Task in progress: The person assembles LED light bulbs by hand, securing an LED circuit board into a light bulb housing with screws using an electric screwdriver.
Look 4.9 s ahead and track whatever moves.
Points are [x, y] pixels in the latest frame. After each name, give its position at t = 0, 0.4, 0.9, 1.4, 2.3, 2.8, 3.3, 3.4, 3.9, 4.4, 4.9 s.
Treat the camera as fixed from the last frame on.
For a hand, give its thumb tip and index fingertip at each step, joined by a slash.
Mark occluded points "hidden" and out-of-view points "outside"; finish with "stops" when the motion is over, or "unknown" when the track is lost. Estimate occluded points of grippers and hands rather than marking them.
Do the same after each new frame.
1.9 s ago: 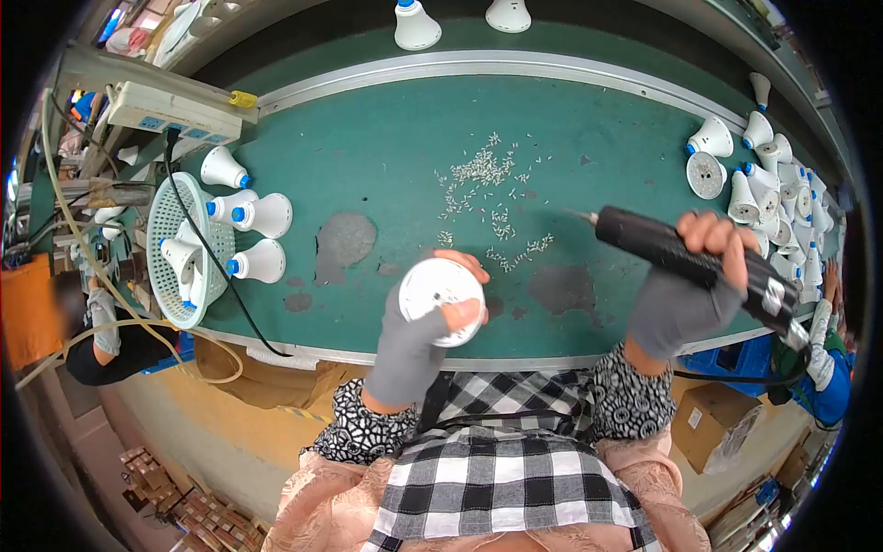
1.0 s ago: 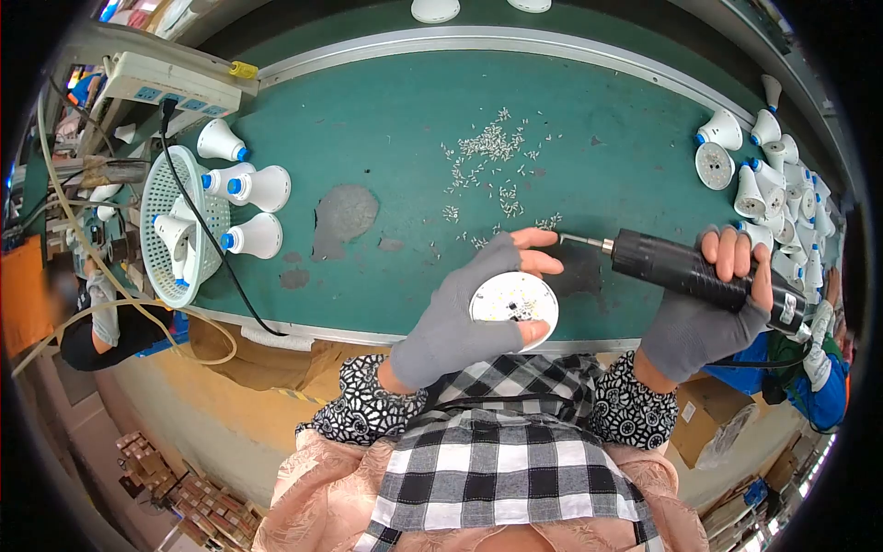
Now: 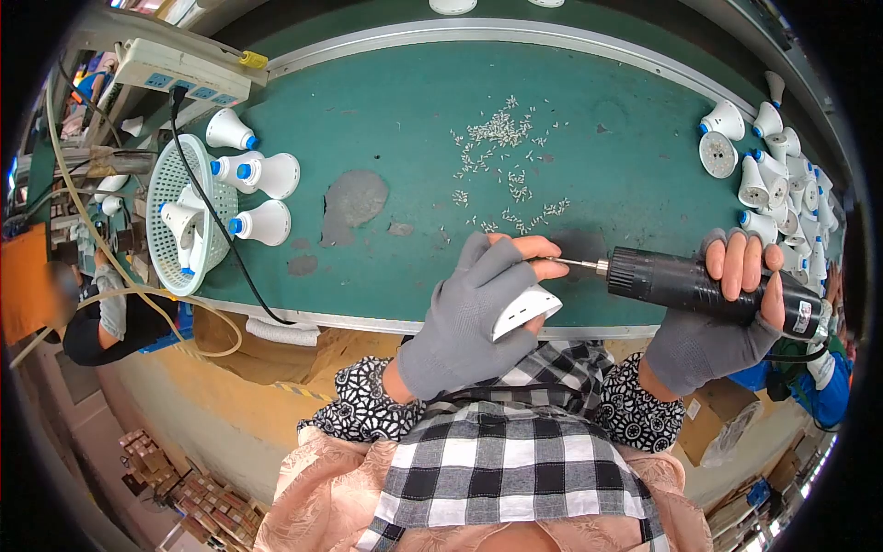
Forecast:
black electric screwdriver: [704, 288] [705, 289] [716, 320] [669, 372] [676, 356] [707, 268] [669, 236] [668, 232] [667, 231] [659, 232] [666, 238]
white LED bulb housing with blue base: [519, 306] [519, 306] [503, 294] [501, 290] [512, 290] [496, 267] [650, 29] [699, 18] stops
white LED bulb housing with blue base: [545, 3] [545, 3] [545, 3] [545, 3] [545, 3] [545, 3] [545, 3] outside outside [430, 28] [338, 89]
white LED bulb housing with blue base: [453, 4] [453, 4] [453, 4] [453, 4] [453, 4] [453, 4] [453, 4] [453, 4] [492, 43] [535, 95] [576, 159]
left hand: [536, 316]/[561, 274] [533, 316]/[563, 277] [531, 303]/[527, 266] [525, 294]/[515, 256] [532, 299]/[522, 264] [444, 209]/[518, 226] [671, 13]/[634, 12] [646, 13]/outside outside [509, 1]/outside [543, 205]/[524, 131]
right hand: [776, 288]/[777, 260] [779, 294]/[781, 258] [791, 342]/[793, 305] [724, 433]/[755, 379] [693, 388]/[737, 355] [764, 250]/[757, 235] [687, 214]/[685, 204] [685, 214]/[683, 203] [683, 211]/[682, 200] [680, 213]/[676, 200] [665, 223]/[648, 159]

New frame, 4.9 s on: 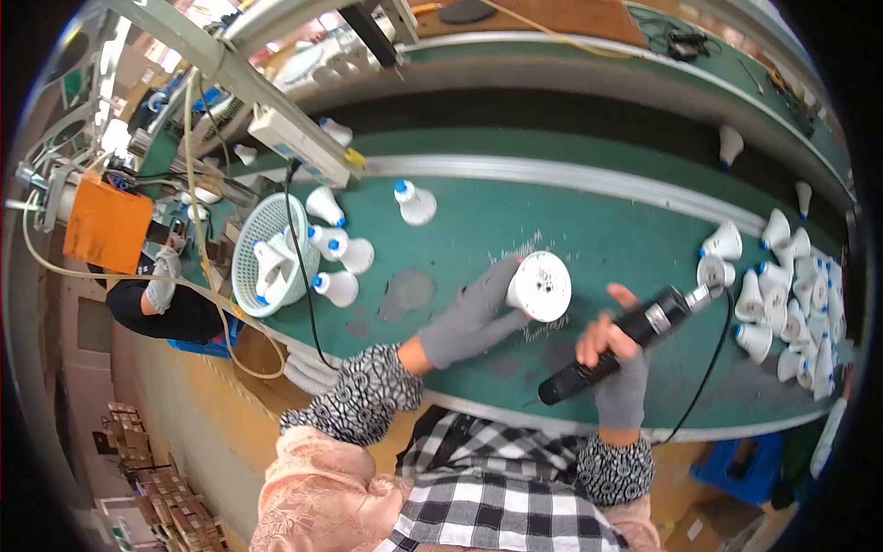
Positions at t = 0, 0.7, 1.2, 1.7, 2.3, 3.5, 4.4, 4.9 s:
black electric screwdriver: [617, 344] [536, 393] [601, 404] [627, 304] [636, 313] [645, 375] [627, 401] [631, 404]
white LED bulb housing with blue base: [539, 286] [448, 384] [451, 355] [493, 366] [492, 348] [496, 387] [498, 393] [486, 379]
left hand: [533, 316]/[528, 263] [493, 386]/[503, 352] [486, 362]/[487, 337] [519, 387]/[523, 367] [515, 369]/[519, 345] [509, 407]/[536, 381] [510, 415]/[532, 396] [514, 395]/[525, 372]
right hand: [612, 331]/[615, 285] [502, 393]/[519, 357] [584, 394]/[610, 371] [648, 285]/[656, 275] [664, 290]/[663, 286] [688, 351]/[691, 339] [630, 430]/[663, 387] [684, 406]/[694, 380]

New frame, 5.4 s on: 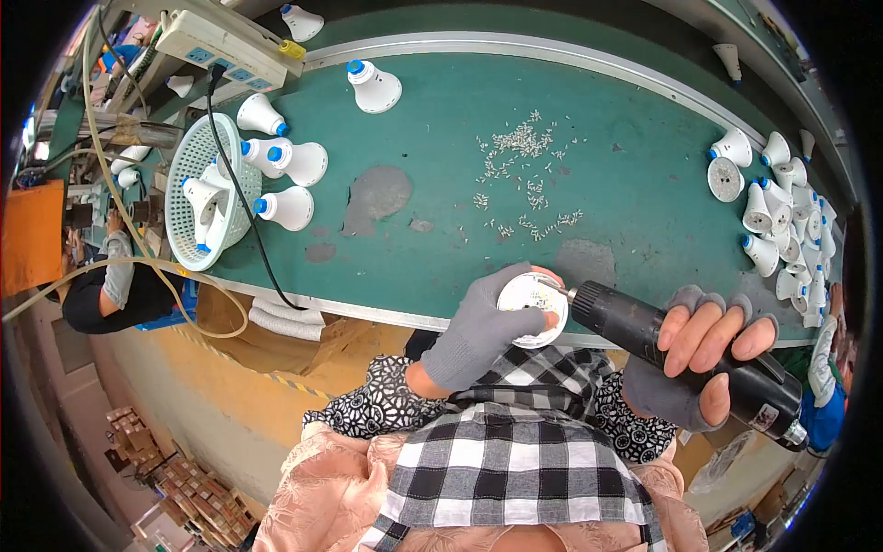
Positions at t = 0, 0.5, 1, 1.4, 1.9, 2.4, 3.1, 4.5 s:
black electric screwdriver: [683, 351] [690, 362] [680, 363] [677, 364] [689, 356] [709, 320] [716, 337] [692, 370]
white LED bulb housing with blue base: [531, 309] [518, 287] [517, 288] [516, 287] [514, 287] [533, 328] [535, 332] [524, 293]
left hand: [554, 319]/[560, 288] [540, 291]/[536, 259] [538, 290]/[532, 257] [539, 287]/[531, 257] [536, 291]/[531, 258] [541, 337]/[573, 312] [540, 341]/[572, 319] [546, 300]/[539, 263]
right hand: [719, 393]/[750, 347] [732, 394]/[753, 363] [710, 401]/[744, 364] [706, 409]/[740, 366] [738, 381]/[753, 348] [765, 316]/[766, 295] [748, 373]/[772, 328] [730, 403]/[759, 368]

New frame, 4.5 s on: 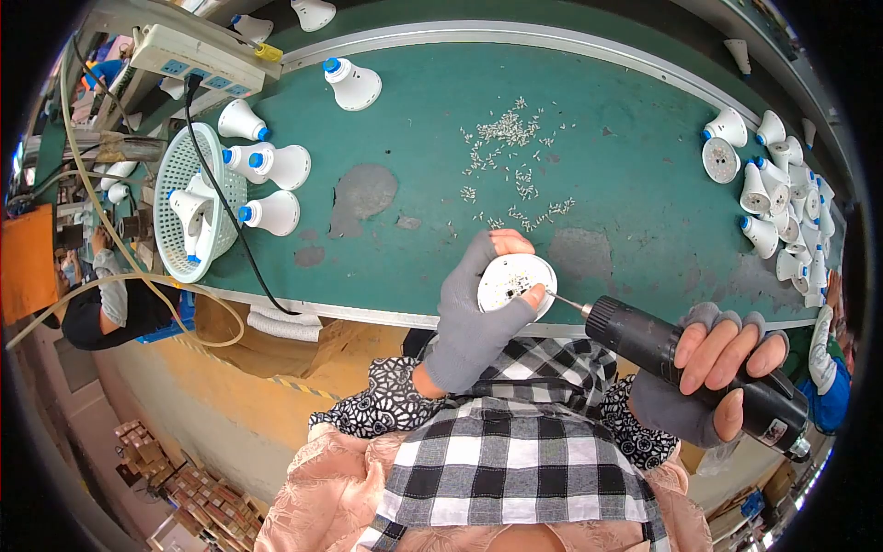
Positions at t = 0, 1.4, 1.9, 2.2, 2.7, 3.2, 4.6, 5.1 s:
black electric screwdriver: [694, 366] hidden [667, 399] [661, 399] [660, 376] [682, 292] [539, 209] [581, 240]
white LED bulb housing with blue base: [516, 288] [515, 289] [515, 287] [512, 285] [509, 278] [494, 271] [457, 233] [410, 233]
left hand: [539, 295]/[530, 256] [536, 292]/[521, 255] [534, 289]/[520, 255] [530, 288]/[516, 256] [529, 280]/[516, 248] [511, 269]/[505, 232] [515, 247]/[529, 211] [477, 222]/[440, 172]

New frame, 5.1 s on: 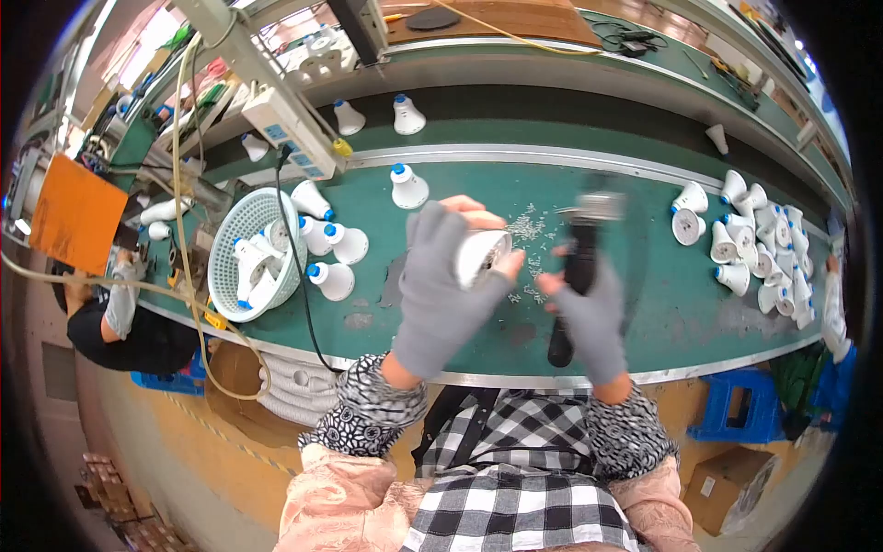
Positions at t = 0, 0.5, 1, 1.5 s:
black electric screwdriver: [575, 283] [648, 371] [637, 375] [635, 374]
white LED bulb housing with blue base: [479, 258] [495, 339] stops
left hand: [515, 252]/[497, 224] [471, 306]/[503, 309] [477, 315]/[501, 313] [486, 316]/[504, 312]
right hand: [548, 280]/[563, 244] [697, 374]/[713, 350] [669, 383]/[696, 351] [667, 384]/[695, 353]

